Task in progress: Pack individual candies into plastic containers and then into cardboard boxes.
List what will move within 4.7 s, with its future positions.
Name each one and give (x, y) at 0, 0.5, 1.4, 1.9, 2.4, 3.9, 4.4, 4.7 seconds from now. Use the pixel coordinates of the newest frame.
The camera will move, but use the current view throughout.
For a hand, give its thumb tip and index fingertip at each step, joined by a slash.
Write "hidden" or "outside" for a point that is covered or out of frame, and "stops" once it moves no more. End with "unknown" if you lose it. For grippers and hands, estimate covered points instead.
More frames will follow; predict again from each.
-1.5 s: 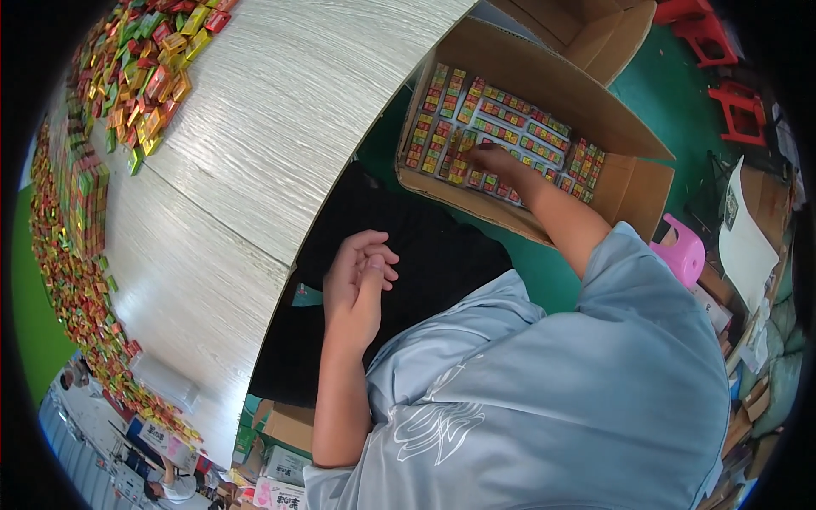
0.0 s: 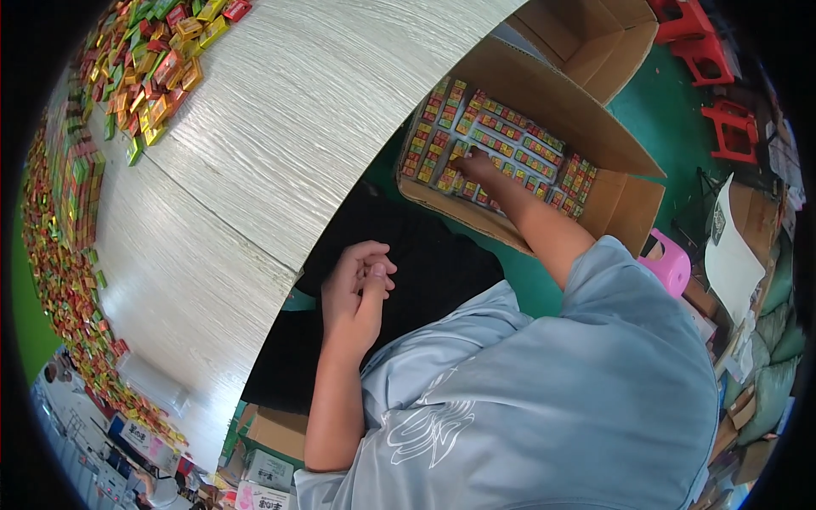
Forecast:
left hand: (377, 263)/(383, 248) (380, 263)/(384, 250) (377, 264)/(381, 250) (373, 267)/(379, 253) (370, 267)/(376, 253) (423, 165)/(419, 164) stops
right hand: (445, 161)/(453, 164) (440, 162)/(455, 161) (440, 161)/(438, 167) (440, 163)/(451, 160) (433, 168)/(437, 176) (432, 181)/(442, 180) (434, 191)/(440, 193) (434, 189)/(442, 192)

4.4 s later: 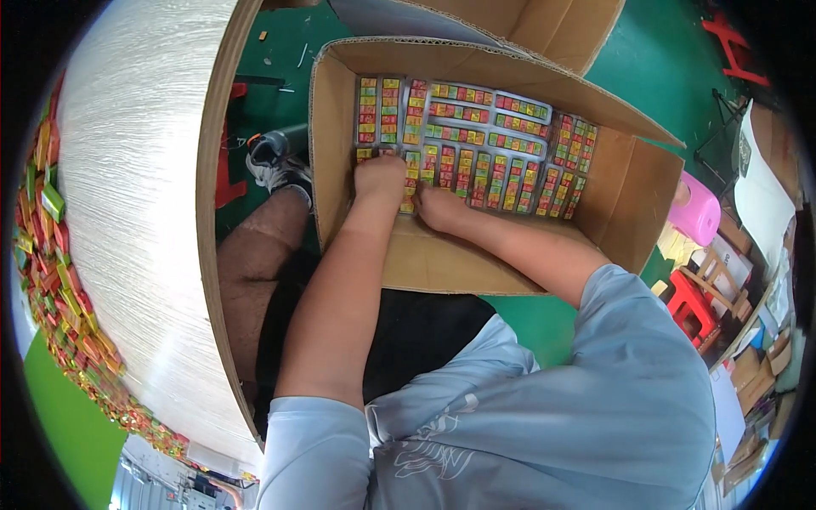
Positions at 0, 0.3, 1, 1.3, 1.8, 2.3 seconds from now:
clear plastic container of colorful candies: (411, 181) (409, 181) (410, 178) (407, 183) (397, 200) hidden
left hand: (388, 171)/(387, 171) (390, 177)/(388, 174) (408, 189)/(396, 186) (409, 190)/(393, 189) (438, 270)/(412, 244) (383, 426)/(363, 406)
right hand: (412, 198)/(421, 195) (409, 200)/(420, 197) (408, 174)/(422, 170) (414, 167)/(430, 167) (404, 119)/(434, 113) (445, 115)/(453, 96)

